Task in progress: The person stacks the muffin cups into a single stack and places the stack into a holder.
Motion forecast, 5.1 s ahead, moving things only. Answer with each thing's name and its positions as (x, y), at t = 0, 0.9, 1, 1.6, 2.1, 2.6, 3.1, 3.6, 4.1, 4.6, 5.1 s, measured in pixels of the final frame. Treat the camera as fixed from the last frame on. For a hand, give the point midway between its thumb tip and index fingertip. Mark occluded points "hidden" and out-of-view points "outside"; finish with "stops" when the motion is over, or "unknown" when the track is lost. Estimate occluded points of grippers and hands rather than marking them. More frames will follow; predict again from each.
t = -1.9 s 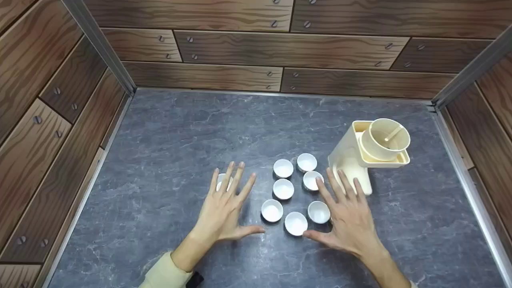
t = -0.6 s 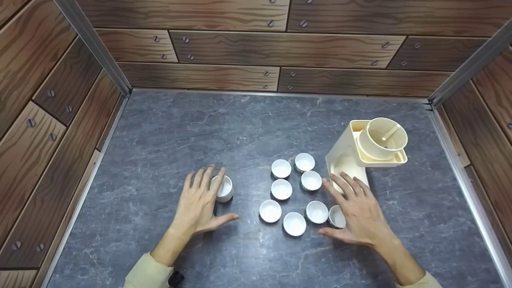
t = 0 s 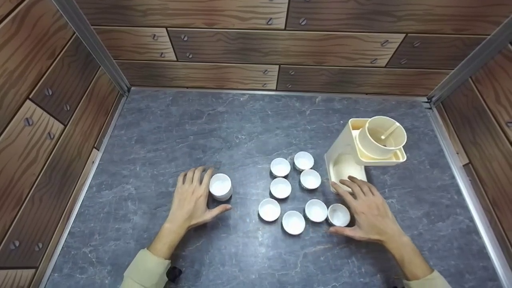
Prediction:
short stack of white muffin cups: (221, 186) (220, 186) (221, 186) (221, 186) (226, 186) (233, 186) (239, 187) (245, 188) (249, 189) stops
white muffin cup: (338, 215) (338, 215) (338, 215) (339, 214) (340, 215) (342, 215) (335, 208) (318, 202) (304, 195) (294, 189) (283, 184)
left hand: (231, 190) (227, 190) (226, 190) (227, 190) (232, 191) (239, 191) (245, 191) (249, 192) (254, 192) stops
right hand: (335, 208) (343, 214) (342, 215) (342, 215) (344, 217) (345, 216) (339, 210) (323, 204) (310, 197) (300, 192) (289, 187)

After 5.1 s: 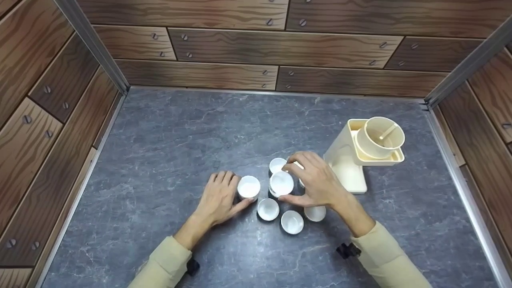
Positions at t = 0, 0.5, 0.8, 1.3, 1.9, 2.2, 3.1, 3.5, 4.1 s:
white muffin cup: (282, 183) (271, 181) (266, 181) (261, 184) (256, 184) (253, 184) (250, 187) stops
right hand: (288, 186) (278, 185) (274, 185) (268, 186) (263, 187) (261, 187) (258, 191) stops

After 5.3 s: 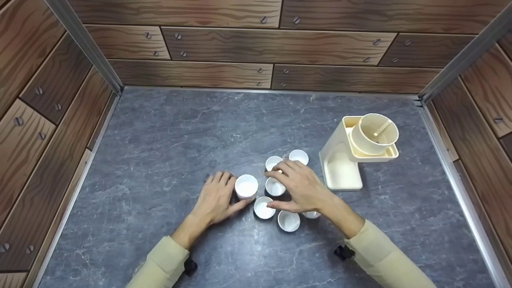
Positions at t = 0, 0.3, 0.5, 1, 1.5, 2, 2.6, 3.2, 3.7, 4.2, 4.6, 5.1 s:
white muffin cup: (311, 214) (311, 214) (311, 214) (311, 214) (311, 214) (311, 214) (311, 206) (311, 206) (312, 204) (311, 200) (308, 197) (303, 194)
right hand: (274, 192) (287, 195) (295, 197) (310, 205) (316, 207) (317, 207) (315, 209) (316, 208) (318, 206) (317, 202) (314, 198) (308, 195)

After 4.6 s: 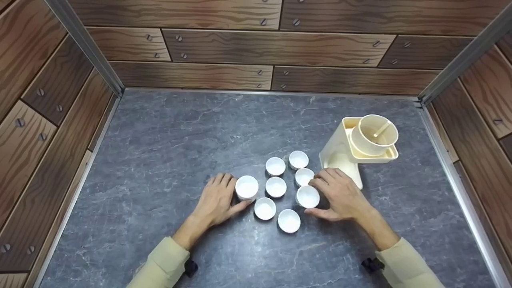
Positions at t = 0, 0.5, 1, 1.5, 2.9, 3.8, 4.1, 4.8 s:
white muffin cup: (308, 197) (302, 193) (295, 190) (286, 188) (262, 187) (252, 184) (250, 184) (247, 186)
right hand: (314, 199) (308, 196) (301, 193) (292, 192) (270, 192) (260, 187) (258, 187) (256, 190)

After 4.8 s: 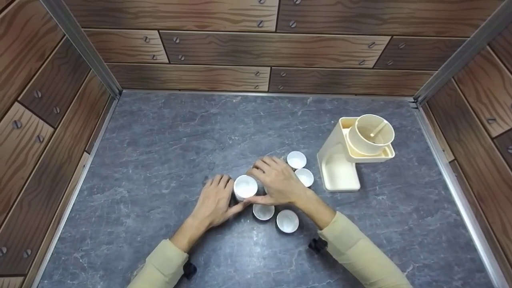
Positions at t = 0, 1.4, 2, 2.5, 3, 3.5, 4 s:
right hand: (254, 190) (260, 193) (274, 204) (284, 209) (289, 216) (291, 219) (291, 222)

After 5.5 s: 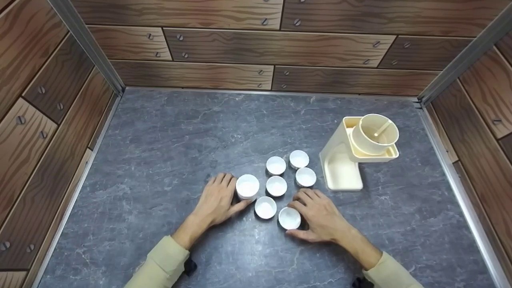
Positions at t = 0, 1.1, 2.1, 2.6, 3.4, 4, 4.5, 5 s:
white muffin cup: (290, 218) (287, 209) (278, 194) (271, 188) (258, 182) (253, 182) (250, 184) (248, 185)
right hand: (294, 221) (292, 211) (284, 196) (277, 191) (265, 186) (260, 185) (258, 188) (255, 189)

